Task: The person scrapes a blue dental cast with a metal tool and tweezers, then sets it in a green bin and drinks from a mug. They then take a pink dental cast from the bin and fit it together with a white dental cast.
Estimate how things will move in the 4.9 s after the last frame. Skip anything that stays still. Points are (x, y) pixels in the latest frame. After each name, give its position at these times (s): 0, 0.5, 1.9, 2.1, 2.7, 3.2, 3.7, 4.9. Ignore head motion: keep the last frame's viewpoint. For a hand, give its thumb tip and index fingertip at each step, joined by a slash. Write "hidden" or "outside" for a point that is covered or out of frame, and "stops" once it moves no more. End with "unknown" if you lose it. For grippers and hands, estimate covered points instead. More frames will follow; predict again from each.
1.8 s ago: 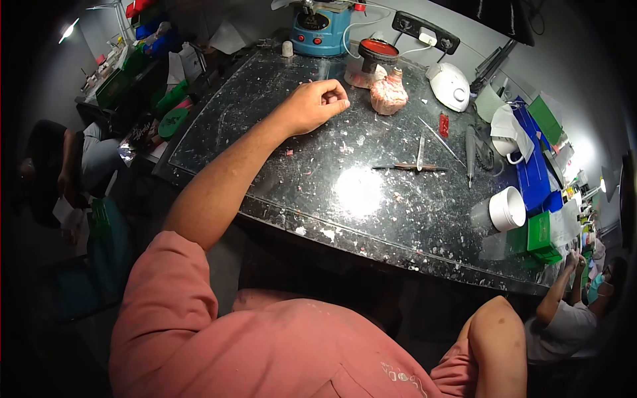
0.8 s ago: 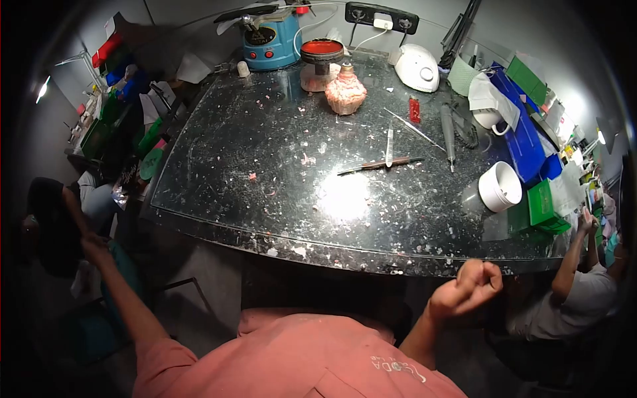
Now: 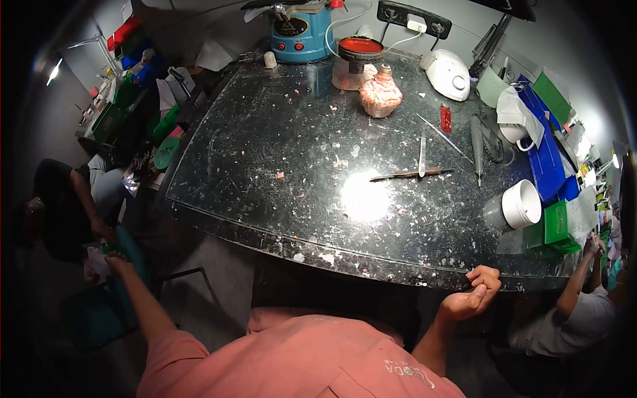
green plastic bin with clear lid: (110, 249) (118, 245) (96, 227) (104, 228) (95, 210) (157, 157) (182, 156) (187, 155)
left hand: (108, 253)/(112, 254) (117, 254)/(120, 254) (92, 220)/(74, 230) (101, 225)/(96, 225) (88, 206)/(84, 211) (148, 144)/(142, 144) (214, 147)/(199, 162) (132, 167)/(135, 167)

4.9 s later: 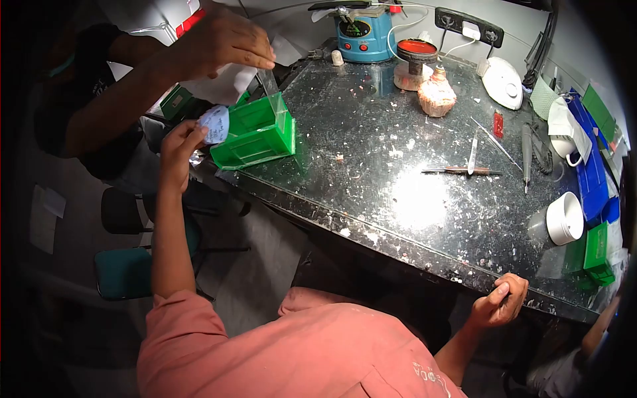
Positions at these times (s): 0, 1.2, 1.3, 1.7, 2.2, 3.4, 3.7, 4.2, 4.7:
pink dental cast with blue base: (214, 124) (391, 204) (392, 205) (396, 204) (400, 195) (397, 179) stops
pale horseshoe-shaped dental cast: hidden hidden hidden hidden (218, 102) (443, 126) (443, 123) (456, 127) (451, 141)
left hand: (204, 130)/(206, 131) (239, 134)/(231, 135) (239, 133)/(233, 134) (240, 125)/(233, 125) (203, 98)/(201, 92) (431, 96)/(447, 124) (413, 109)/(425, 125) (425, 123)/(441, 129) (438, 130)/(446, 142)
right hand: (506, 283)/(501, 282) (391, 204)/(392, 174) (392, 204)/(394, 174) (394, 203)/(398, 175) (401, 191)/(407, 164) (461, 120)/(447, 129) (464, 120)/(451, 131) (474, 116)/(461, 123) (470, 121)/(456, 121)

